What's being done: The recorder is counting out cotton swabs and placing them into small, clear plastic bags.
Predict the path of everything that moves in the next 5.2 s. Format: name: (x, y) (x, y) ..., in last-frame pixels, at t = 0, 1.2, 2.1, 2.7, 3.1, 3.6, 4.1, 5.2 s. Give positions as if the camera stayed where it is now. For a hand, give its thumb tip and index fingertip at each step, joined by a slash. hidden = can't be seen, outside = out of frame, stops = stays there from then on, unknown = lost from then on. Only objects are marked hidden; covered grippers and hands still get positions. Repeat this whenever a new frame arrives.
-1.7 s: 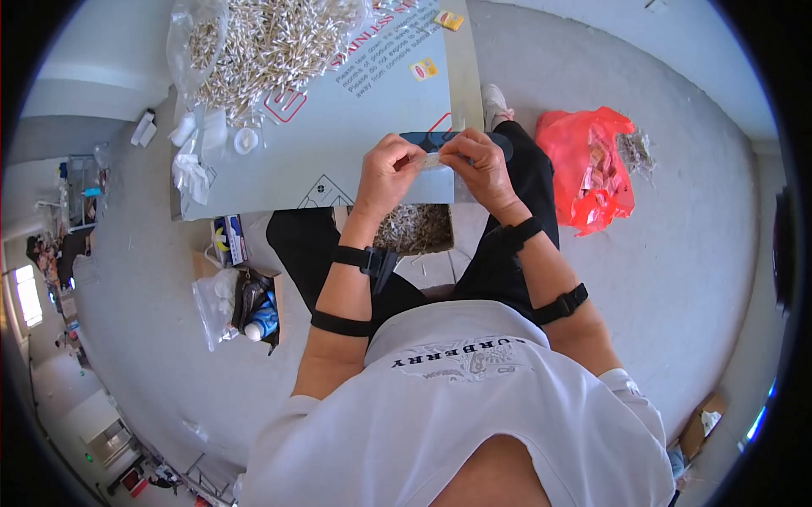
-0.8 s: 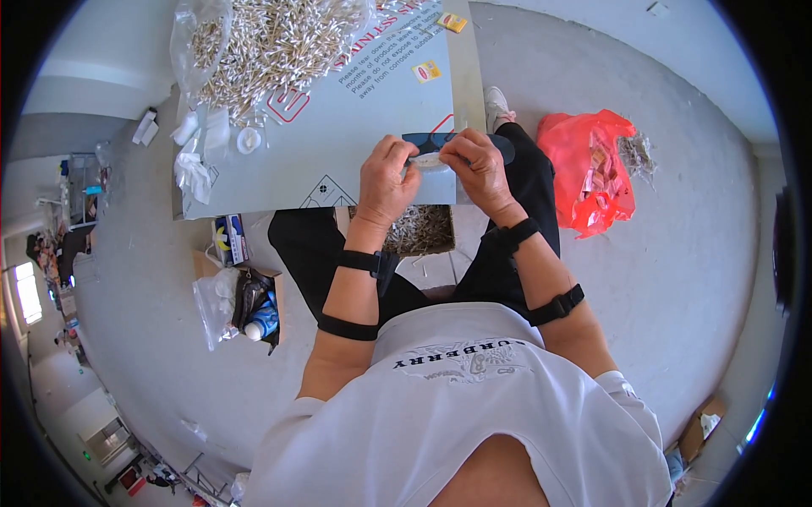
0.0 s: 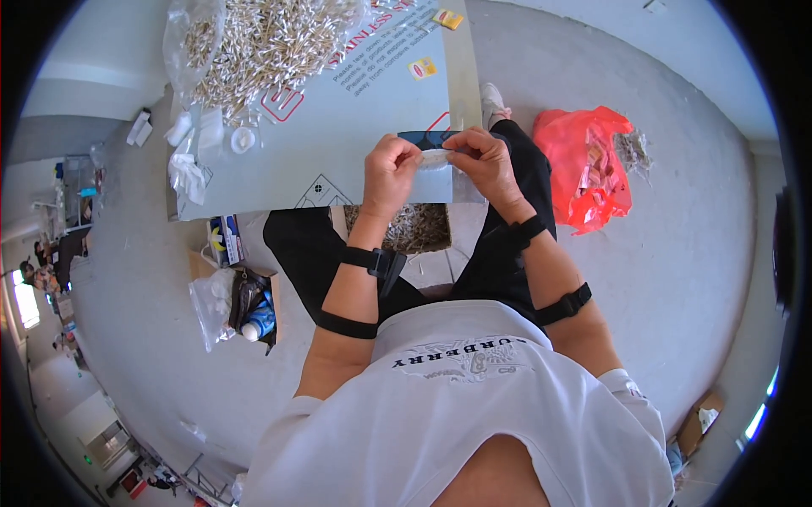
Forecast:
left hand: (417, 157)/(415, 158) (429, 156)/(426, 152) (424, 158)/(420, 152) (426, 159)/(417, 159) (432, 167)/(431, 167) (458, 174)/(437, 144) (469, 184)/(453, 159) (445, 177)/(441, 146)
right hand: (449, 159)/(448, 153) (435, 159)/(441, 154) (438, 155)/(446, 151) (446, 155)/(453, 153) (464, 138)/(442, 168) (440, 170)/(433, 148) (439, 179)/(430, 148) (448, 192)/(444, 148)

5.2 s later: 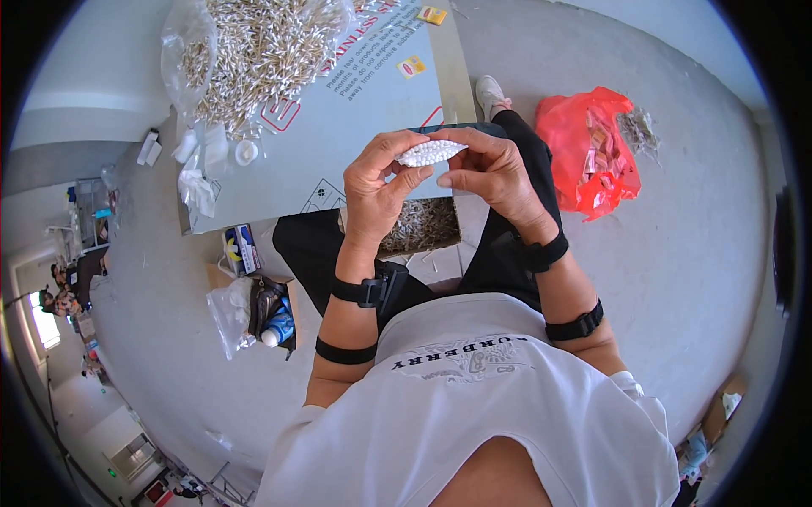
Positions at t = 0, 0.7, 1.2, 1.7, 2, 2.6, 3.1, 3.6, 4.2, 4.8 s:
small clear bag filled with cotton swabs: (430, 153) (431, 166) (431, 160) (441, 160) (441, 166) (440, 163) (448, 170) (628, 144) hidden hidden
left hand: (436, 170)/(428, 141) (440, 177)/(428, 155) (448, 170)/(435, 151) (441, 170)/(438, 151) (438, 172)/(436, 156) (440, 161)/(439, 157) (438, 166)/(441, 164) (430, 176)/(433, 174) (346, 169)/(343, 171) (239, 165)/(236, 172)
right hand: (440, 185)/(432, 142) (445, 177)/(436, 150) (445, 170)/(435, 145) (448, 169)/(444, 152) (450, 170)/(449, 156) (445, 161)/(447, 161) (456, 166)/(459, 161) (630, 153)/(632, 151) (575, 146)/(571, 141) (439, 194)/(436, 192)

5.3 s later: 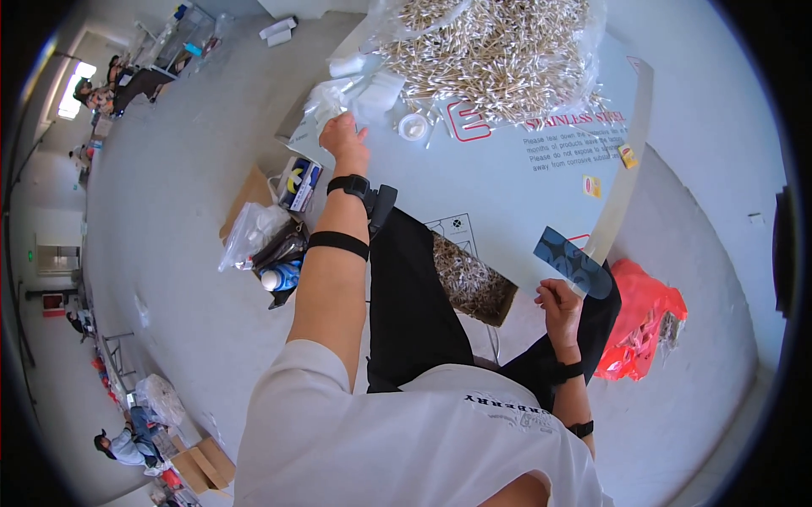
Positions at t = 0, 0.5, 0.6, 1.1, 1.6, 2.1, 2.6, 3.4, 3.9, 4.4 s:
empty small clear plastic bag: (330, 109) (501, 270) (522, 283) (567, 277) (558, 297) (553, 288) (562, 284) (568, 276) (558, 280) (558, 284)
left hand: (350, 111)/(349, 112) (501, 245)/(499, 249) (521, 270)/(518, 270) (558, 272)/(553, 279) (555, 289)/(547, 291) (396, 122)/(399, 119) (396, 117)/(396, 119) (557, 276)/(552, 274) (555, 282)/(547, 281) (561, 284)/(552, 286)
right hand: (543, 289)/(543, 287) (515, 277)/(535, 237) (522, 277)/(530, 253) (571, 276)/(573, 279) (550, 303)/(573, 274) (550, 291)/(552, 298) (556, 285)/(557, 291) (561, 287)/(568, 288) (566, 278)/(561, 285) (566, 277)/(563, 293)

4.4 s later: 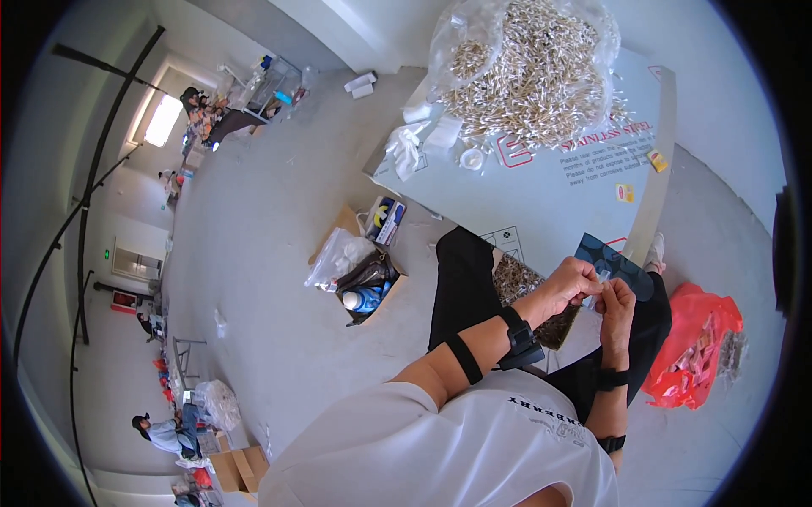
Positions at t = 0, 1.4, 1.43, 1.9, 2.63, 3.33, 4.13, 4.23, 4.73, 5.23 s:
empty small clear plastic bag: (598, 286) (674, 283) (675, 284) (663, 299) (640, 286) (640, 278) stops
small bunch of cotton swabs: hidden hidden hidden hidden hidden hidden hidden hidden (562, 153) (577, 196)
left hand: (601, 286)/(592, 288) (656, 265)/(661, 263) (656, 267)/(661, 265) (645, 271)/(651, 271) (627, 260)/(624, 258) (538, 173)/(535, 159) (536, 181)/(543, 164) (532, 185)/(541, 162) (534, 163)/(549, 139) (545, 197)/(551, 169)
right hand: (605, 280)/(603, 295) (658, 285)/(652, 286) (657, 286)/(651, 288) (645, 296)/(638, 297) (607, 281)/(608, 292) (602, 284)/(603, 297) (575, 206)/(584, 206) (570, 193)/(585, 187) (567, 162)/(576, 158) (594, 220)/(595, 205)

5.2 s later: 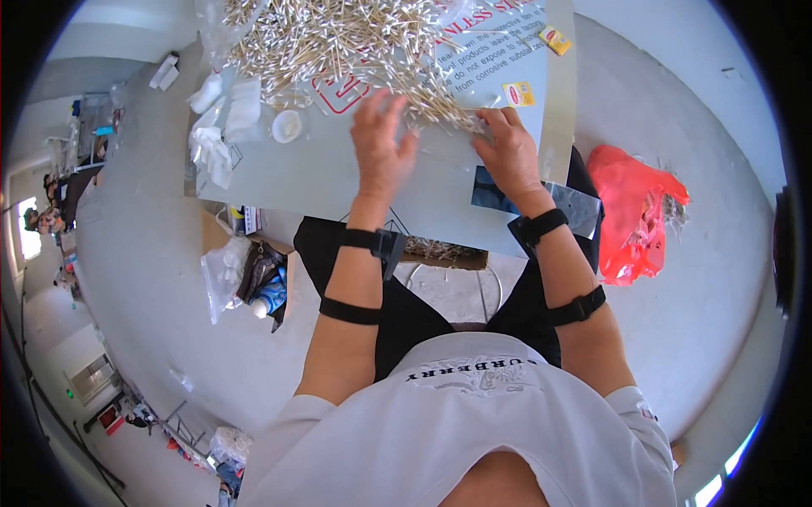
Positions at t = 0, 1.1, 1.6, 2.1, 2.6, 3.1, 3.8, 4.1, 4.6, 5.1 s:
small bunch of cotton swabs: (447, 113) (475, 154) (479, 167) (484, 189) (486, 187) (494, 194) stops
left hand: (402, 128)/(398, 92) (449, 175)/(448, 153) (435, 148)/(444, 132) (444, 172)/(448, 160) (454, 188)/(455, 162) (461, 186)/(462, 167) (442, 138)/(434, 132) stops
right hand: (480, 137)/(477, 117) (486, 146)/(491, 144) (495, 152)/(495, 154) (496, 150)/(499, 150) (481, 157)/(481, 160) (494, 152)/(495, 148) (490, 177)/(493, 172) (490, 177)/(493, 174) (483, 187)/(492, 158) (484, 186)/(487, 167)

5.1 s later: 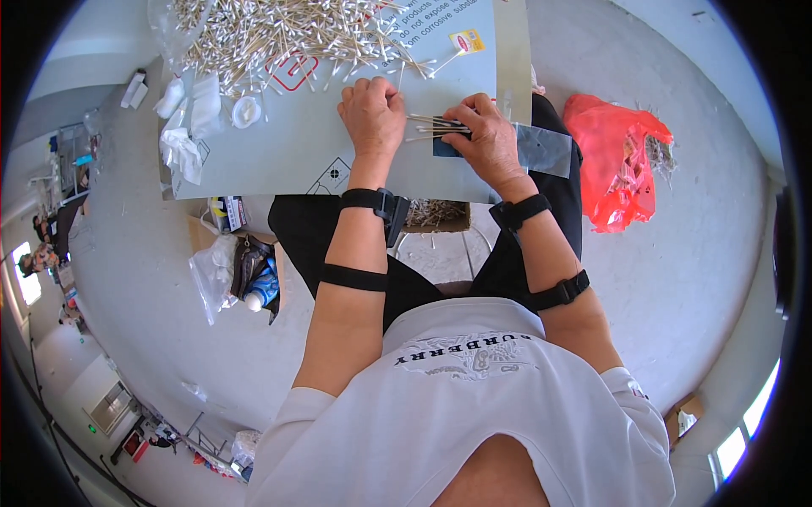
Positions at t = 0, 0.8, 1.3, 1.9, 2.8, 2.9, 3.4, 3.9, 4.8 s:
left hand: (398, 98)/(393, 97) (391, 108)/(389, 104) (423, 114)/(412, 95) (416, 115)/(410, 103) (377, 167)/(381, 161) (408, 187)/(412, 180) (389, 79)/(395, 70) (395, 87)/(395, 82) (400, 80)/(398, 79)
right hand: (449, 138)/(449, 119) (456, 103)/(451, 88) (464, 80)/(465, 76) (467, 80)/(470, 74) (445, 100)/(447, 100) (443, 99)/(445, 98) (429, 99)/(434, 85) (431, 96)/(435, 78) (431, 98)/(432, 86)

